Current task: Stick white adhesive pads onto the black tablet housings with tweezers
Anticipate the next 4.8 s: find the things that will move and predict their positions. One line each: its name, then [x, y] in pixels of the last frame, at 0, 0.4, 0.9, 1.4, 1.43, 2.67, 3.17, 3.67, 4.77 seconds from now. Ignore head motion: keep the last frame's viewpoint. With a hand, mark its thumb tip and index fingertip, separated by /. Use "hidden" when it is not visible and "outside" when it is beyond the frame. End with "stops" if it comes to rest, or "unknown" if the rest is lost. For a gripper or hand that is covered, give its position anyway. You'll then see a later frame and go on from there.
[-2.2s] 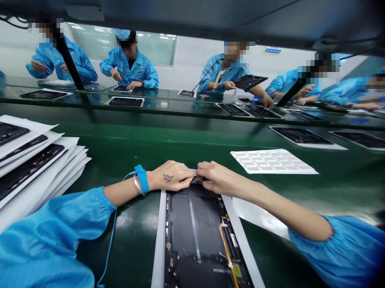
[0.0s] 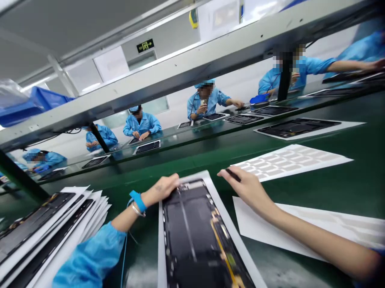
black tablet housing on white sheet: [199, 238] [168, 155] [140, 167] stops
black tablet housing on white sheet: [299, 127] [299, 127] [299, 127] [299, 127] [299, 127] [299, 127] [259, 137] [249, 142] [208, 261]
black tweezers: [233, 174] [228, 178] [221, 193] [223, 196] [223, 196] [221, 196] hidden hidden outside
left hand: [178, 182]/[175, 187] [153, 153]/[150, 152] [216, 216]/[222, 201] [221, 220]/[226, 207] [221, 220]/[226, 207] [220, 218]/[226, 207] [218, 216]/[226, 206] [217, 214]/[224, 202] [262, 286]/[273, 285]
right hand: [222, 170]/[220, 177] [220, 174]/[218, 180] [217, 194]/[208, 192] [218, 197]/[211, 196] [218, 197]/[211, 196] [218, 198]/[210, 197] [236, 147]/[236, 143] [227, 151]/[228, 146] outside

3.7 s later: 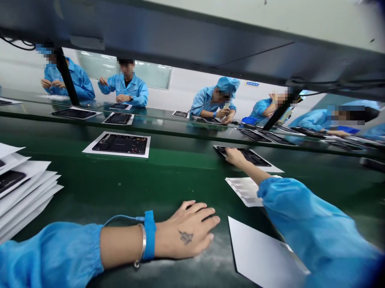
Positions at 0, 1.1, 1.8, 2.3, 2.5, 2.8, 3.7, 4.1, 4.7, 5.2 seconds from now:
black tablet housing on white sheet: [247, 157] outside stops
black tweezers: hidden outside [346, 247] [338, 244] [332, 242] [366, 244] [203, 192] stops
white adhesive pad: hidden hidden hidden [317, 261] [312, 258] [320, 244] [193, 211] stops
left hand: [212, 234]/[221, 220] outside [283, 258]/[304, 263] [282, 257]/[305, 268] [283, 257]/[307, 269] [284, 261]/[306, 267] [178, 210]/[180, 212] stops
right hand: [220, 157]/[221, 153] outside [337, 241]/[316, 243] [329, 237]/[318, 244] [326, 238]/[314, 244] [368, 239]/[341, 240] [195, 188]/[202, 201] stops

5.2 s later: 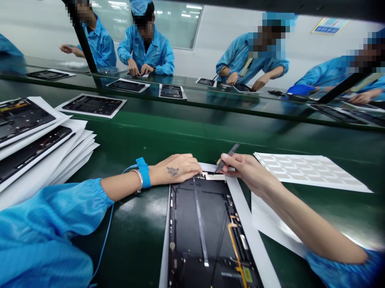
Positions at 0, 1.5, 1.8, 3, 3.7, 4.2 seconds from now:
black tweezers: [226, 158] [225, 167] [226, 173] [249, 166] [249, 165] [203, 174]
left hand: [199, 173]/[200, 176] [195, 172]/[200, 174] [195, 171]/[199, 175] [195, 174]/[209, 178] [204, 176]/[220, 177] [192, 168]/[197, 174]
right hand: [219, 154]/[226, 170] [217, 166]/[211, 172] [217, 172]/[211, 174] [241, 162]/[233, 170] [236, 163]/[228, 167] [210, 174]/[208, 180]

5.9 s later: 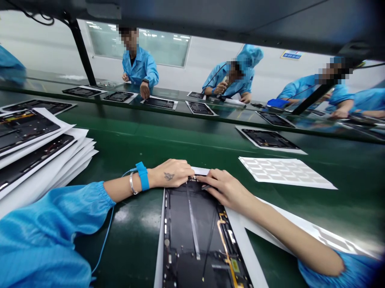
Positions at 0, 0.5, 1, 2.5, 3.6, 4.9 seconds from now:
black tablet housing on white sheet: [200, 235] [195, 217] [196, 187] [114, 115] stops
black tablet housing on white sheet: [269, 139] [269, 139] [269, 139] [249, 134] [194, 215] [198, 231]
black tweezers: [206, 186] [219, 179] [240, 164] hidden outside outside
left hand: [187, 175]/[187, 179] [188, 174]/[192, 167] [170, 138]/[167, 140] [197, 164]/[199, 155] [196, 284]/outside [322, 277]/[341, 271]
right hand: [206, 185]/[195, 181] [210, 178]/[205, 178] [232, 159]/[224, 162] [222, 135]/[226, 131] outside [384, 250]/[361, 263]

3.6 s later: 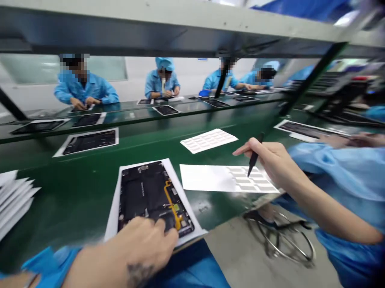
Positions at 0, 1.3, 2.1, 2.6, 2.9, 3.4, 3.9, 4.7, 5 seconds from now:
black tablet housing on white sheet: [150, 202] [161, 213] stops
black tweezers: [255, 155] [254, 168] [259, 165] [217, 149] [160, 153] stops
white adhesive pad: hidden [240, 182] [239, 177] [201, 163] [155, 169] [156, 169] [157, 171] stops
left hand: [151, 247]/[168, 247] [232, 198]/[241, 189] [231, 199]/[244, 192] [149, 163]/[149, 165] [143, 174]/[149, 175] stops
right hand: [255, 139]/[245, 156] [245, 166]/[246, 179] [249, 160]/[250, 171] [211, 147]/[211, 155] [151, 152]/[159, 159] [153, 153]/[161, 161] [152, 155]/[160, 162] stops

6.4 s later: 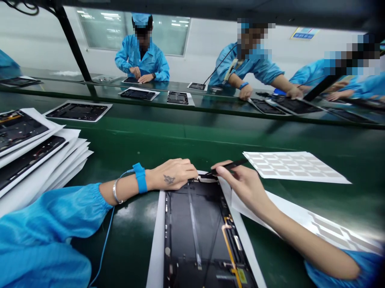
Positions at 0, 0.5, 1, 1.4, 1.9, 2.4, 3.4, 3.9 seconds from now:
black tablet housing on white sheet: [200, 232] [200, 232] [200, 232] [200, 232] [200, 232] [200, 232] [200, 232] [196, 217]
black tweezers: [225, 168] [237, 169] [239, 169] [246, 165] [202, 178] [207, 177] [212, 184] [221, 179]
left hand: [188, 176]/[194, 180] [191, 179]/[198, 180] [193, 180]/[201, 180] [201, 180]/[217, 181] [187, 175]/[192, 179] [187, 177]/[191, 180] [187, 176]/[192, 179] [189, 173]/[191, 166]
right hand: [217, 167]/[214, 173] [228, 165]/[225, 173] [229, 164]/[227, 172] [234, 166]/[227, 168] [203, 178]/[202, 183] [215, 178]/[217, 185] [210, 185]/[199, 182] [214, 172]/[217, 183]

